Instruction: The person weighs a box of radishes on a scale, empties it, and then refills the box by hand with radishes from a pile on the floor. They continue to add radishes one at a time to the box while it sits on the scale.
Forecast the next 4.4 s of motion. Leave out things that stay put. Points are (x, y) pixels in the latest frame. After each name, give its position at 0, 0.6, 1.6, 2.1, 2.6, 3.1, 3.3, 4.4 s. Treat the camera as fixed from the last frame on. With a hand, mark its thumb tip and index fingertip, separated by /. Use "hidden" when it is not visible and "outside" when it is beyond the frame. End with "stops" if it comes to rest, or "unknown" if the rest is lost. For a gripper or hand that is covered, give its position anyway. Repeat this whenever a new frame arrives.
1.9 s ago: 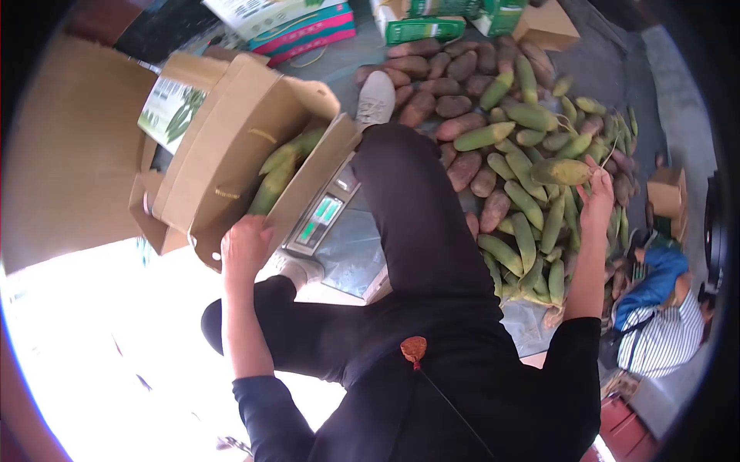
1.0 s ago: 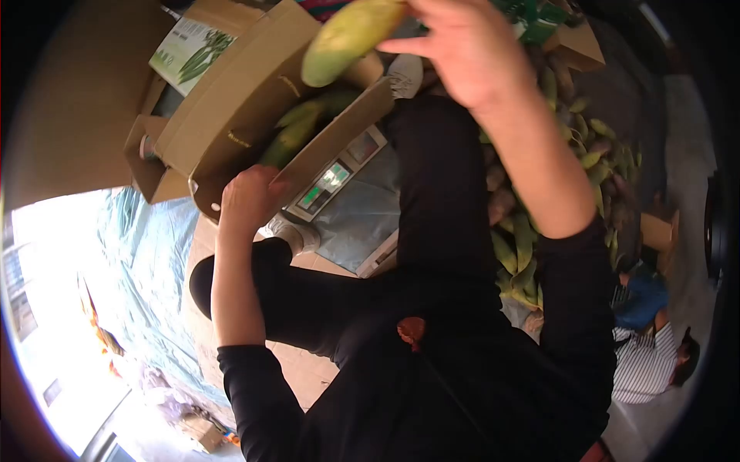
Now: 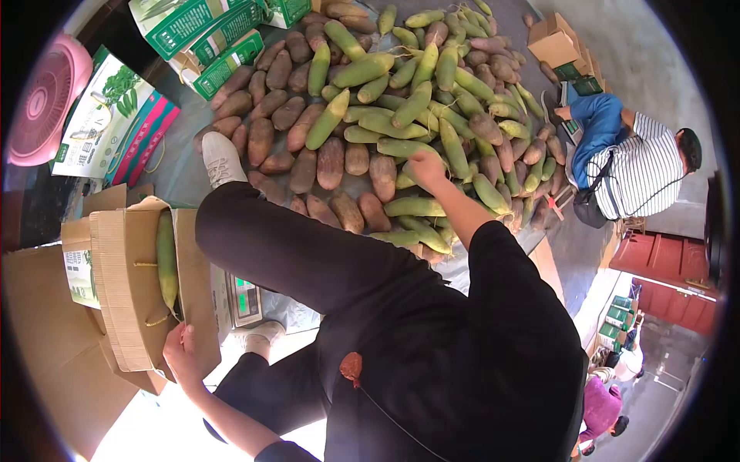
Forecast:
open cardboard radish box with yellow handles: (150, 289) (157, 281) (151, 284) (147, 305) (148, 305) (144, 316) (147, 316) (158, 293)
green radish with long root: hidden hidden (449, 152) (416, 157) (385, 166) (359, 155) hidden hidden
left hand: (189, 325)/(183, 324) (188, 322)/(183, 322) (173, 329)/(171, 325) (166, 337)/(162, 336) (165, 345)/(162, 341) (149, 353)/(144, 349) (142, 373)/(138, 373) (179, 373)/(177, 367)
right hand: (410, 161)/(410, 158) (465, 166)/(470, 157) (437, 160)/(440, 162) (406, 168)/(404, 168) (381, 197)/(386, 187) (359, 164)/(359, 155) (298, 136)/(296, 130) (156, 207)/(151, 200)

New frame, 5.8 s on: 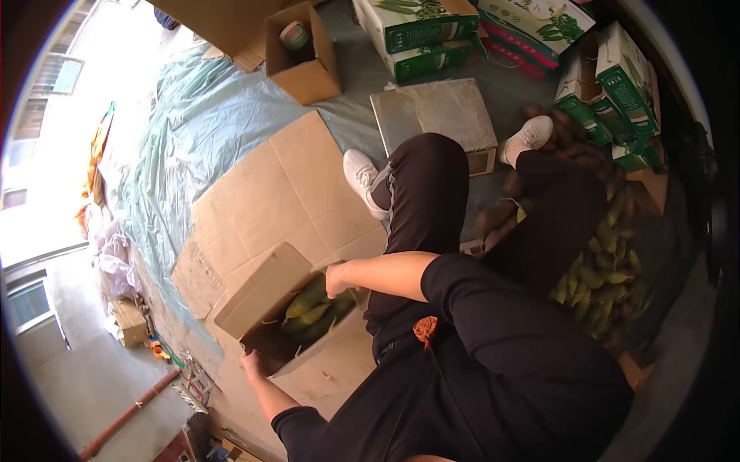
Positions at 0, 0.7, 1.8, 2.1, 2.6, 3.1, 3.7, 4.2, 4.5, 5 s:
open cardboard radish box with yellow handles: (301, 326) (346, 334) stops
open cardboard radish box with yellow handles: (627, 75) (627, 75) (627, 75) (627, 75) (627, 75) (630, 79) (623, 78) (641, 96) (603, 54) (463, 90)
left hand: (256, 350)/(256, 348) (336, 251)/(330, 236) (374, 262)/(367, 257) (369, 254)/(366, 252) (464, 106)/(467, 94) (468, 122)/(472, 110) (469, 120)/(472, 109) (453, 127)/(459, 113) (446, 127)/(452, 112) (489, 135)/(506, 97)
right hand: (330, 299)/(334, 286) (362, 156)/(349, 147) (607, 136)/(597, 125) (620, 143)/(615, 134) (643, 154)/(641, 151) (662, 126)/(665, 140) (649, 107)/(644, 107) (661, 134)/(658, 124) (654, 150)/(651, 142) (555, 132)/(550, 129)

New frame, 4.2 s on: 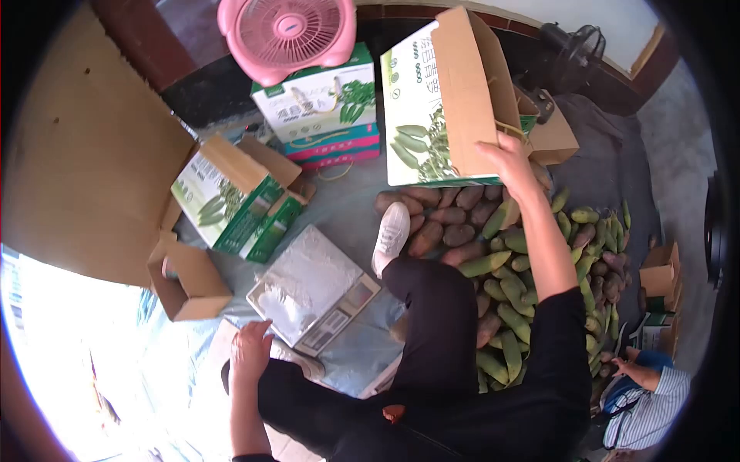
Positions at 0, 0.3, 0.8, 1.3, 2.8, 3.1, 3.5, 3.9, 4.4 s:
open cardboard radish box with yellow handles: (451, 102) (364, 125) (277, 285) (294, 290) (292, 288) (295, 287) (289, 284) stops
green radish with long root: hidden hidden hidden hidden (445, 316) (452, 305) (463, 287) (388, 226) (304, 311)
left hand: (272, 339)/(269, 325) (265, 346)/(261, 331) (268, 364)/(253, 337) (283, 351)/(285, 336) (288, 342)/(288, 334) (288, 343)/(287, 334) (283, 340)/(284, 335) stops
right hand: (480, 145)/(472, 133) (457, 211)/(450, 202) (346, 286)/(343, 284) (316, 318)/(317, 287) (452, 323)/(456, 305) (445, 318)/(448, 304) (456, 301)/(466, 285) (397, 243)/(398, 206) (294, 283)/(292, 279)

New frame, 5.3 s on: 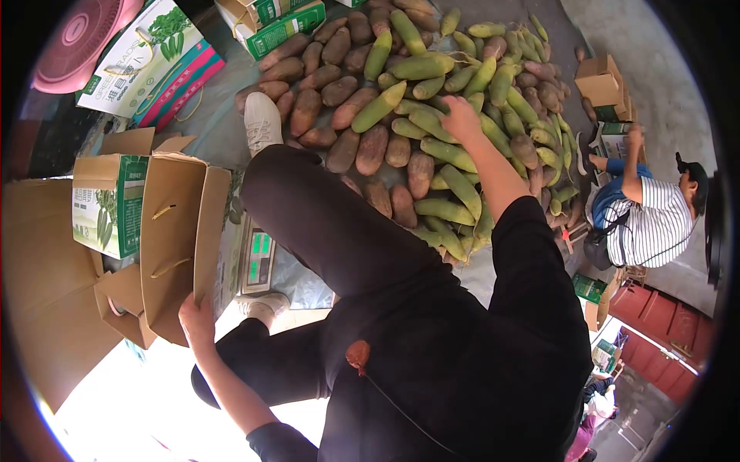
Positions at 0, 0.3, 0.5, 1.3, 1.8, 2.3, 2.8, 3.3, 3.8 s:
open cardboard radish box with yellow handles: (191, 248) (192, 247) (193, 242) (180, 250) (178, 257) (180, 250) (189, 247) (187, 244) (188, 237)
green radish: (449, 106) (464, 107) (463, 106) (388, 63) (119, 231) (185, 232) hidden hidden hidden
right hand: (445, 116)/(444, 99) (465, 124)/(456, 106) (453, 125)/(447, 114) (401, 60)/(408, 36) (124, 205)/(112, 172) (153, 205)/(159, 185) (343, 109)/(340, 102) (427, 111)/(427, 105) (407, 72)/(396, 60)

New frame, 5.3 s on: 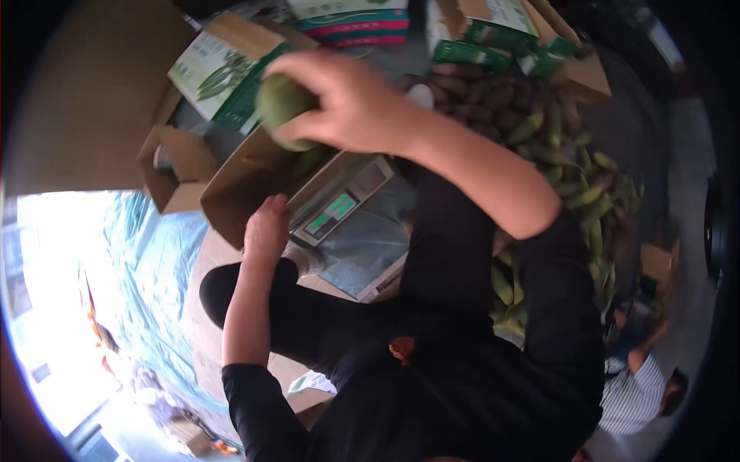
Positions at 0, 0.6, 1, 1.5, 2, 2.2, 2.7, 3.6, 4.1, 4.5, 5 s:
open cardboard radish box with yellow handles: (277, 179) (313, 147) (310, 162) (310, 150) (297, 150) (296, 153) (291, 156) (309, 162) (312, 160) (302, 150) (291, 155)
thick green radish: (288, 110) hidden hidden hidden (307, 169) (307, 169) hidden hidden hidden hidden hidden
green radish with pale tip: (507, 169) (507, 169) (507, 169) (507, 169) (500, 172) (502, 167) (396, 91) (294, 161) stops
long green radish: hidden hidden hidden hidden hidden hidden hidden hidden hidden (540, 209) (540, 187)
right hand: (287, 130)/(277, 76) (252, 198)/(253, 183) (447, 74)/(444, 59) (518, 169)/(512, 154) (512, 184)/(512, 168) (509, 184)/(513, 162) (434, 111)/(418, 68) (524, 155)/(527, 141) (530, 212)/(544, 194) (523, 215)/(531, 196) (532, 195)/(546, 180)

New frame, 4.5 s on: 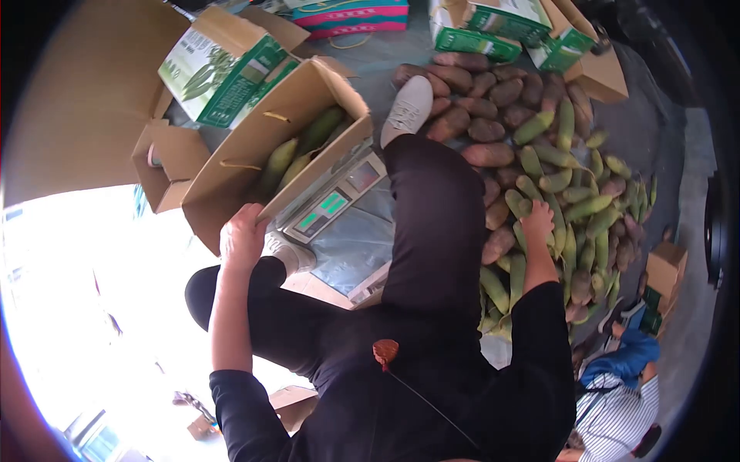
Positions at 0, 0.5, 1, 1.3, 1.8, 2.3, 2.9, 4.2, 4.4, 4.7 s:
open cardboard radish box with yellow handles: (277, 156) (266, 161) (260, 165) (254, 178) (288, 155) (281, 168) (283, 166) (252, 181) (260, 180) (288, 172)
long green radish: (543, 217) (545, 195) (445, 66) (210, 130) hidden hidden hidden hidden hidden hidden
curved green radish: (517, 281) (517, 281) (517, 281) (517, 281) (517, 281) (517, 281) (512, 272) (242, 157) (264, 185) (264, 185)
left hand: (266, 219)/(263, 214) (259, 225)/(263, 219) (258, 227)/(261, 221) (256, 228)/(259, 219) (265, 222)/(261, 211) (267, 219)/(264, 204) (269, 217)/(265, 202) (253, 226)/(251, 224) (253, 227)/(252, 220) (256, 225)/(253, 215)
right hand: (524, 222)/(535, 202) (535, 203)/(552, 187) (493, 71)/(520, 21) (230, 152)/(191, 108) (205, 225)/(202, 180) (549, 244)/(553, 244) (508, 290)/(522, 283) (266, 171)/(236, 141) (276, 168)/(259, 125) (521, 182)/(528, 159)

